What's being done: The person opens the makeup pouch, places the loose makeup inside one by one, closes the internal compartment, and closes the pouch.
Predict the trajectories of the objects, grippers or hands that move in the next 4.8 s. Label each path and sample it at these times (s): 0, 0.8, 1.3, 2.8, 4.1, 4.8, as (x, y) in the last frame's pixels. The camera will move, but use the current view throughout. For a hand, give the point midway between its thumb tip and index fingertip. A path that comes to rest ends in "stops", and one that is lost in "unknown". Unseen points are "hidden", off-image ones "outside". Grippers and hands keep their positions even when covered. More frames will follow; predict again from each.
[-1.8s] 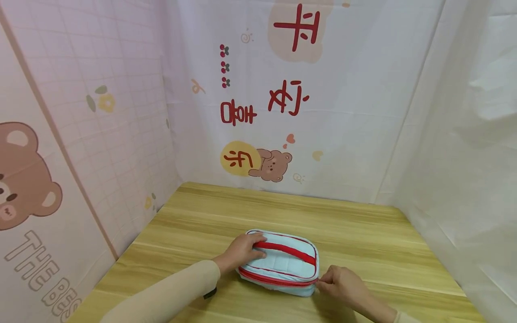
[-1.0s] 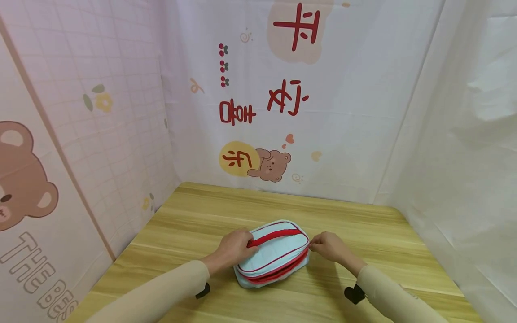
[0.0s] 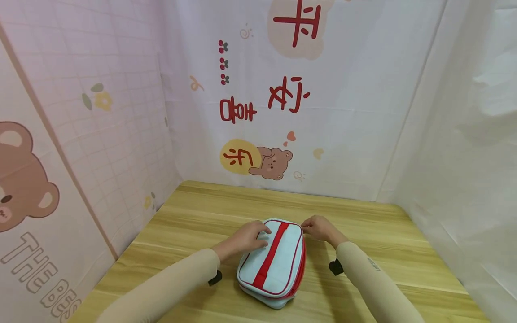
left hand: (270, 242) (277, 244) (276, 244) (277, 244) (255, 241) (257, 248)
right hand: (301, 232) (303, 235) (308, 246) (303, 282) (311, 257) (309, 242)

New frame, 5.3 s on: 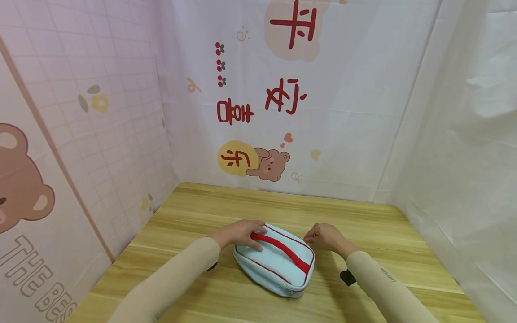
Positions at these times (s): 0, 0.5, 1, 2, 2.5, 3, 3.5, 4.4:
left hand: (265, 243) (263, 247) (264, 247) (264, 248) (263, 250) (261, 253) (266, 247) (262, 254)
right hand: (307, 243) (308, 244) (314, 251) (319, 274) (319, 268) (314, 248) (313, 241) (314, 246)

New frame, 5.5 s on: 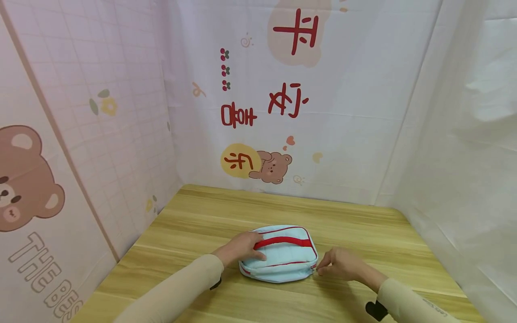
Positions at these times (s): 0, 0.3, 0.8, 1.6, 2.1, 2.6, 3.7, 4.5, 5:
left hand: (265, 255) (265, 254) (264, 257) (266, 242) (257, 227) (255, 238) (259, 252) (270, 225) (267, 231)
right hand: (319, 275) (317, 277) (317, 280) (320, 276) (311, 259) (311, 256) (314, 231) (303, 248) (304, 245)

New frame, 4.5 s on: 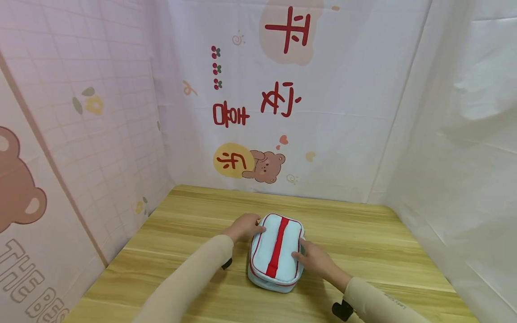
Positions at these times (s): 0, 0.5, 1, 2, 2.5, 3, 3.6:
left hand: (263, 226) (261, 231) (258, 232) (263, 219) (256, 224) (251, 235) unknown
right hand: (297, 248) (298, 245) (296, 237) (286, 260) (293, 253) (307, 244) unknown

